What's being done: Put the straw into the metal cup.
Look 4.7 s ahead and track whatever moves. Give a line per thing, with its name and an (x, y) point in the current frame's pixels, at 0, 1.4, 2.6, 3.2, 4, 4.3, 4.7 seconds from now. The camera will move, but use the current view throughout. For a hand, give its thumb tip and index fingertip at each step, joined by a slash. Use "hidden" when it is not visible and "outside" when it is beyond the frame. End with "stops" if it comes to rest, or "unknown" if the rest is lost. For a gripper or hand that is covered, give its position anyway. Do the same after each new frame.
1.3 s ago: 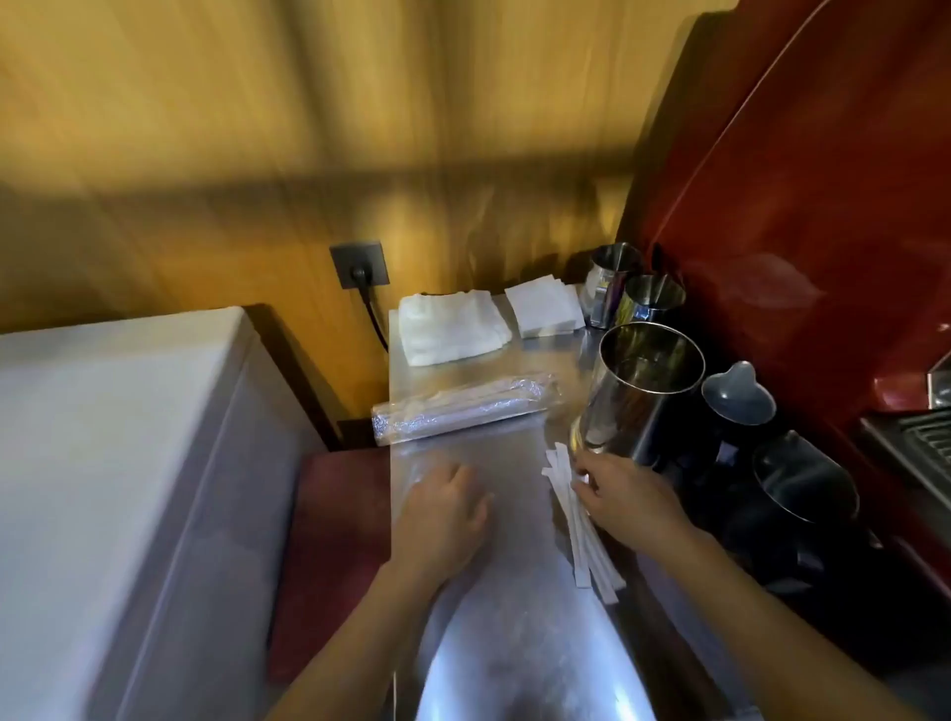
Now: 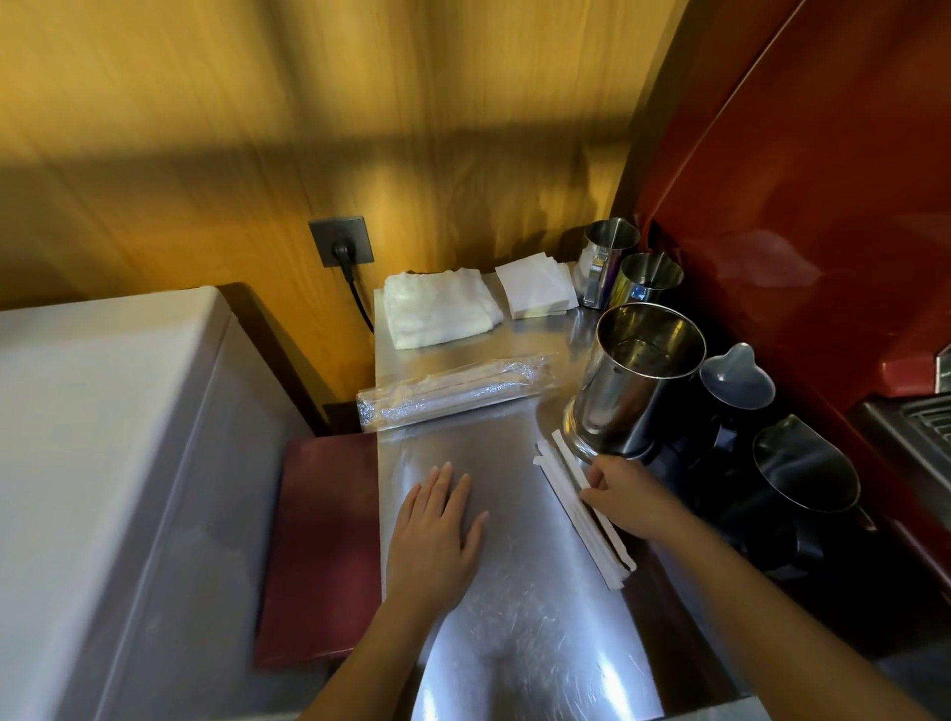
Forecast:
small bunch of paper-wrapped straws: (593, 502) (666, 267) (607, 348) hidden hidden hidden hidden
single paper-wrapped straw: (576, 520) (576, 520) (590, 523) (596, 364) hidden hidden hidden
left hand: (481, 513)/(465, 476) (480, 519)/(464, 495) (480, 516)/(466, 490) (480, 515)/(465, 493) (480, 510)/(471, 475) (447, 447)/(446, 427) (421, 404)/(424, 359)
right hand: (584, 493)/(597, 495) (652, 262)/(656, 263) (567, 494)/(578, 495) (586, 350)/(587, 352) (581, 320)/(587, 328) (500, 364)/(505, 369) (484, 387)/(470, 370)

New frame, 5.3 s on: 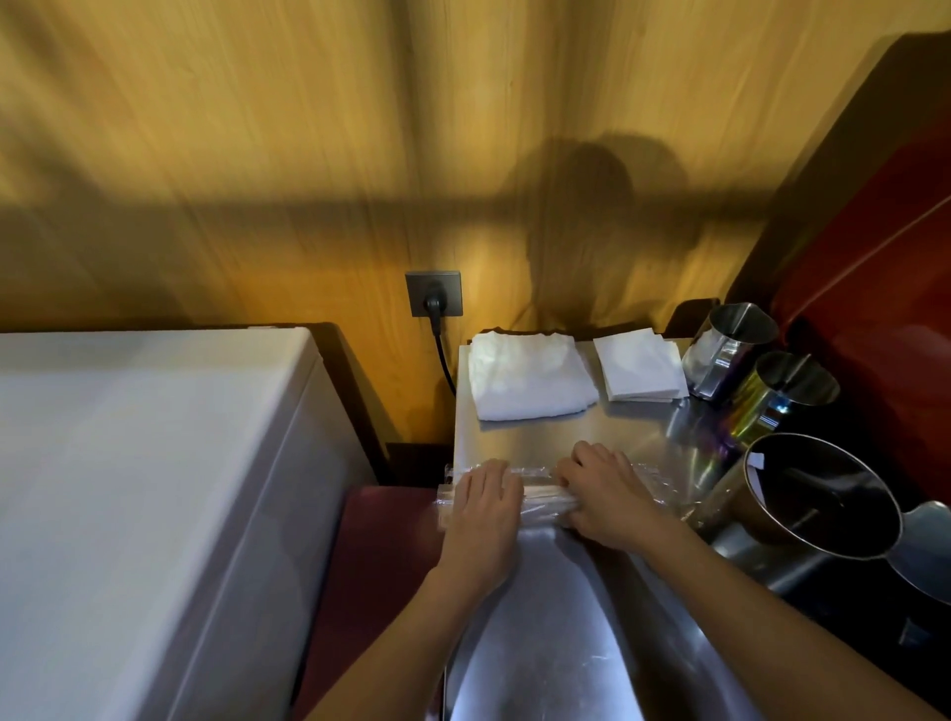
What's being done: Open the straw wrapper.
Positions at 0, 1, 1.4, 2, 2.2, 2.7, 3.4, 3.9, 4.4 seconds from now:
clear plastic wrapper bag: (544, 500) (539, 538) (544, 532) (555, 510) (565, 515) (598, 541) (552, 522) (535, 462) (500, 442)
large bundle of paper-wrapped straws: (538, 502) (554, 596) (569, 616) (576, 624) (584, 627) (594, 652) (584, 640) (615, 590) (607, 570)
left hand: (499, 531)/(514, 504) (573, 585)/(541, 569) (581, 639)/(552, 611) (572, 634)/(581, 597) (577, 601)/(580, 591) (571, 403)/(587, 344) (661, 411)/(693, 306) (618, 337)/(620, 237) (606, 305)/(601, 315)
right hand: (563, 507)/(559, 480) (537, 457)/(553, 464) (548, 437)/(567, 457) (572, 379)/(576, 393) (577, 381)/(587, 396) (602, 414)/(624, 432) (625, 416)/(628, 391) (642, 423)/(644, 431) (662, 430)/(668, 433)

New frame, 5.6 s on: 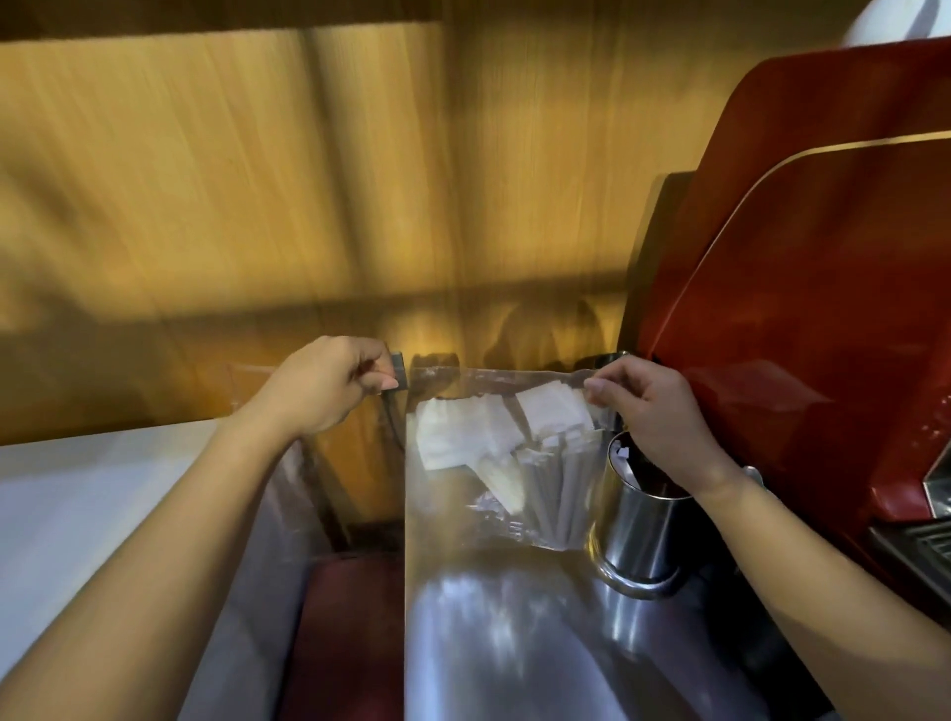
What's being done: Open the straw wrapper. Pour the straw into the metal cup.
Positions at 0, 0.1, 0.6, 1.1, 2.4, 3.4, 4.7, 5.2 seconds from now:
clear plastic wrapper bag: (446, 461) (445, 469) (455, 501) (453, 497) (479, 384) (659, 286) (894, 302) (831, 283)
large bundle of paper-wrapped straws: (547, 485) (540, 493) (523, 540) (517, 549) (505, 475) (656, 411) outside (856, 439)
left hand: (391, 379)/(385, 387) (388, 399)/(384, 404) (443, 429)/(441, 438) (444, 414)/(443, 426) (535, 293)/(534, 301) (712, 163)/(697, 166) (933, 128)/(916, 131) (784, 160)/(776, 160)
right hand: (587, 379)/(585, 390) (578, 385)/(577, 394) (555, 401)/(552, 400) (572, 436)/(568, 440) (591, 453)/(592, 447) (765, 457)/(760, 455) outside outside

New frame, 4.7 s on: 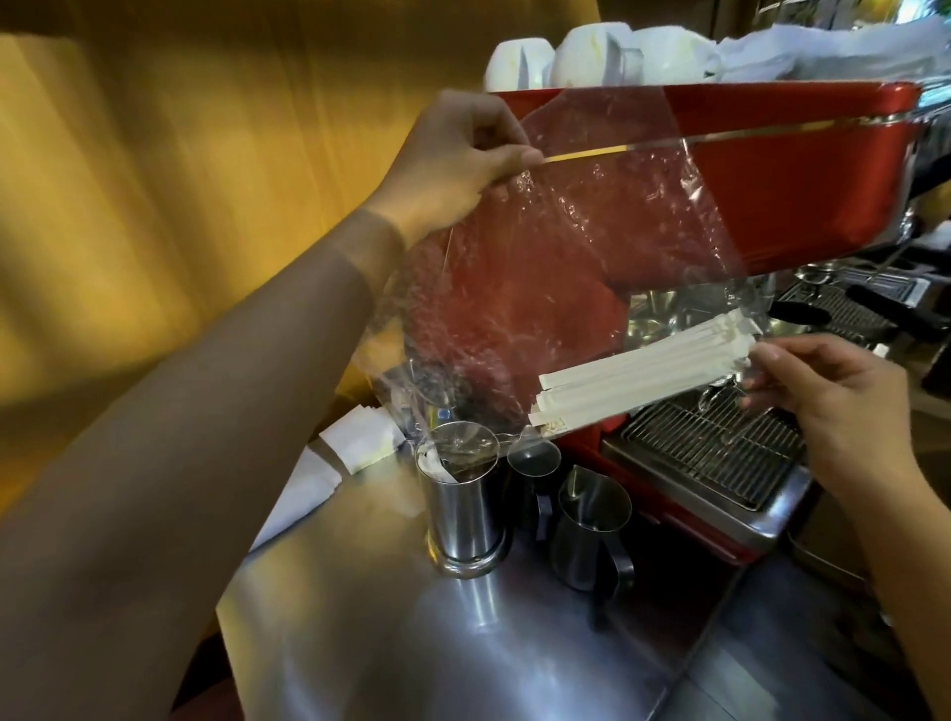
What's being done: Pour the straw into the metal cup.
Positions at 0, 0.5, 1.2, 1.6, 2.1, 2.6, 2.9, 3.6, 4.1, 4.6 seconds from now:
clear plastic wrapper bag: (557, 282) (520, 276) (494, 291) (471, 302) (470, 300) (403, 310) (381, 296) (372, 288) (350, 231) (340, 235)
large bundle of paper-wrapped straws: (642, 375) (573, 387) (490, 437) (491, 436) (493, 437) (487, 436) (484, 443) (476, 456) stops
left hand: (539, 160)/(528, 163) (462, 185)/(454, 187) (408, 214)/(405, 223) (374, 248)/(369, 248) (361, 363)/(360, 353) (320, 391)/(323, 392) (301, 382)/(304, 381) (294, 379)/(297, 380) (269, 337)/(276, 338) (229, 314)/(230, 318)
right hand: (759, 345)/(755, 343) (716, 310)/(707, 307) (658, 308)/(656, 306) (549, 373)/(560, 356) (537, 369)/(533, 367) (502, 332)/(498, 334) (491, 309)/(492, 312) (480, 362)/(478, 335) (493, 311)/(493, 313) (484, 284)/(484, 288)

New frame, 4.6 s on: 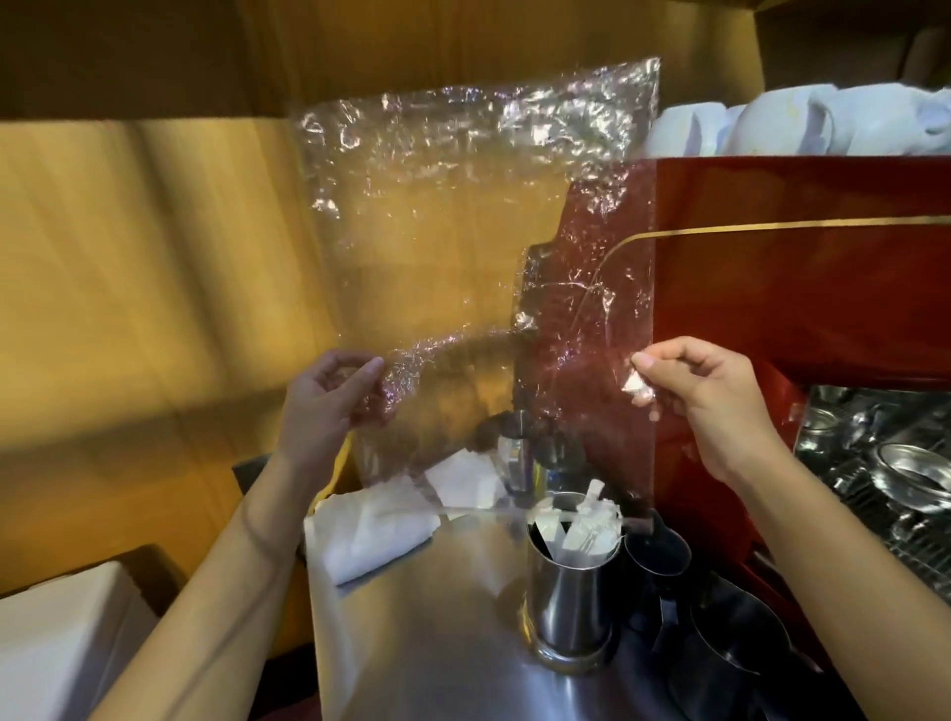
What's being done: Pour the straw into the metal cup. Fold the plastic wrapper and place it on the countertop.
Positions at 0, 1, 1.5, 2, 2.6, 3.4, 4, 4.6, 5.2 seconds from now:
clear plastic wrapper bag: (490, 297) (378, 500) (402, 483) (422, 552) (417, 586) (368, 595) (370, 564) (379, 586) (402, 644)
left hand: (379, 362)/(380, 366) (232, 524)/(242, 527) (240, 540)/(261, 539) (249, 574)/(265, 581) (288, 577)/(270, 514) (261, 525)/(265, 448) (332, 587)/(314, 570) (296, 570)/(286, 602) (265, 614)/(294, 610)
right hand: (634, 358)/(634, 363) (493, 482)/(490, 479) (516, 483)/(506, 475) (537, 491)/(533, 493) (510, 496)/(515, 474) (437, 534)/(430, 512) (431, 517)/(428, 498) (452, 538)/(454, 532) (479, 540)/(469, 537)

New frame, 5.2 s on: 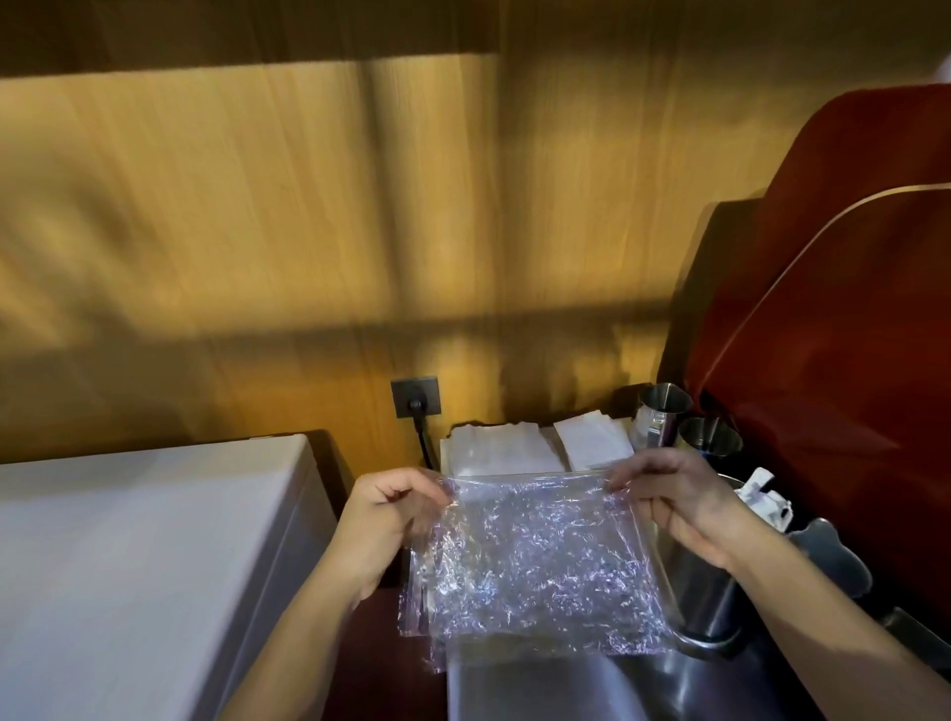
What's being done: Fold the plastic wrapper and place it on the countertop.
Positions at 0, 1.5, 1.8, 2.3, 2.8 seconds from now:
clear plastic wrapper bag: (535, 562) (518, 562) (536, 598) (538, 594) (527, 579)
left hand: (423, 500)/(451, 503) (490, 537)/(486, 534) (502, 576)/(492, 576) (491, 587)/(475, 561) (484, 569)/(480, 557)
right hand: (619, 494)/(613, 487) (563, 534)/(567, 479) (569, 573)/(573, 540) (564, 563)/(572, 540) (557, 555)/(560, 545)

